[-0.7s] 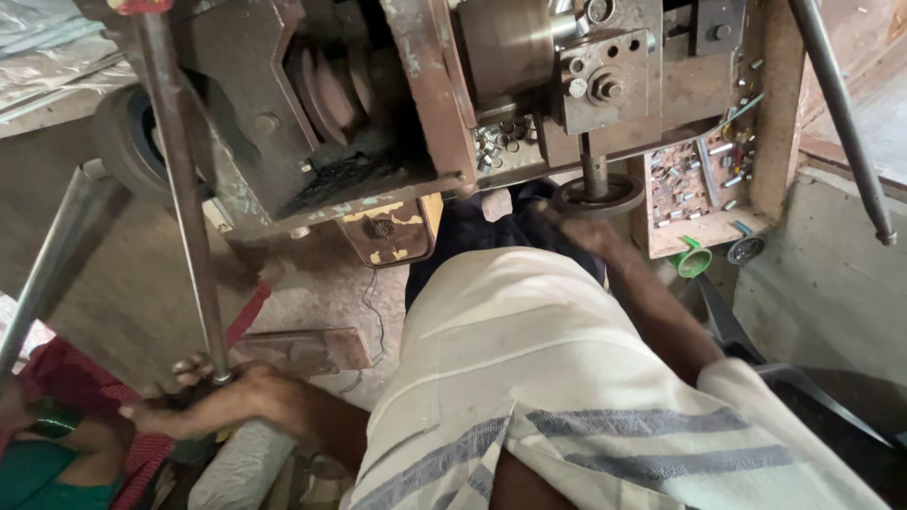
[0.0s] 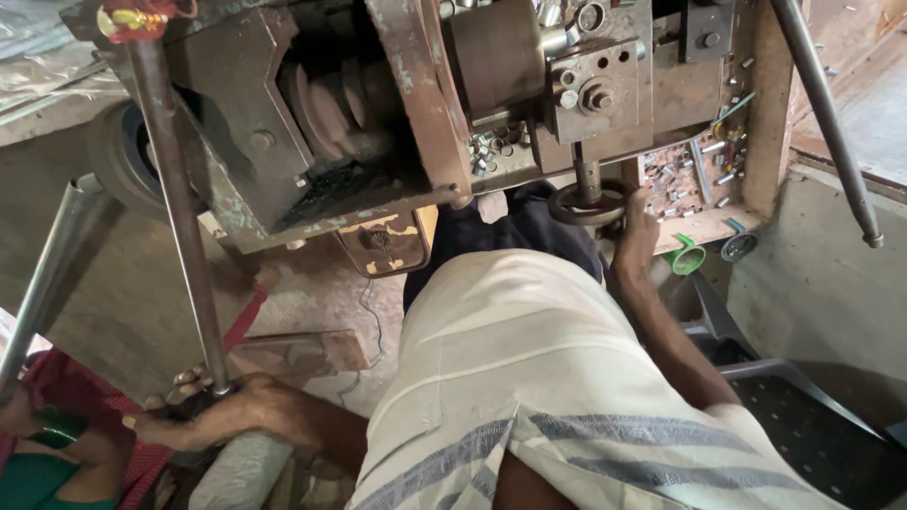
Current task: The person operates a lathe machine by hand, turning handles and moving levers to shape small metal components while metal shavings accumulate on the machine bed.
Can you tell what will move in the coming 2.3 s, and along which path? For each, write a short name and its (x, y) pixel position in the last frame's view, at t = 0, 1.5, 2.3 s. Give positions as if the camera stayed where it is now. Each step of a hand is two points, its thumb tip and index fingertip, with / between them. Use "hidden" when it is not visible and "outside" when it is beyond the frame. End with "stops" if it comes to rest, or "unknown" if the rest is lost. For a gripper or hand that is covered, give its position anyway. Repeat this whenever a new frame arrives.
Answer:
left hand: (125, 426)/(152, 400) (157, 433)/(179, 404) (118, 431)/(132, 398)
right hand: (639, 197)/(608, 204) (572, 204)/(576, 204) (560, 218)/(559, 225)

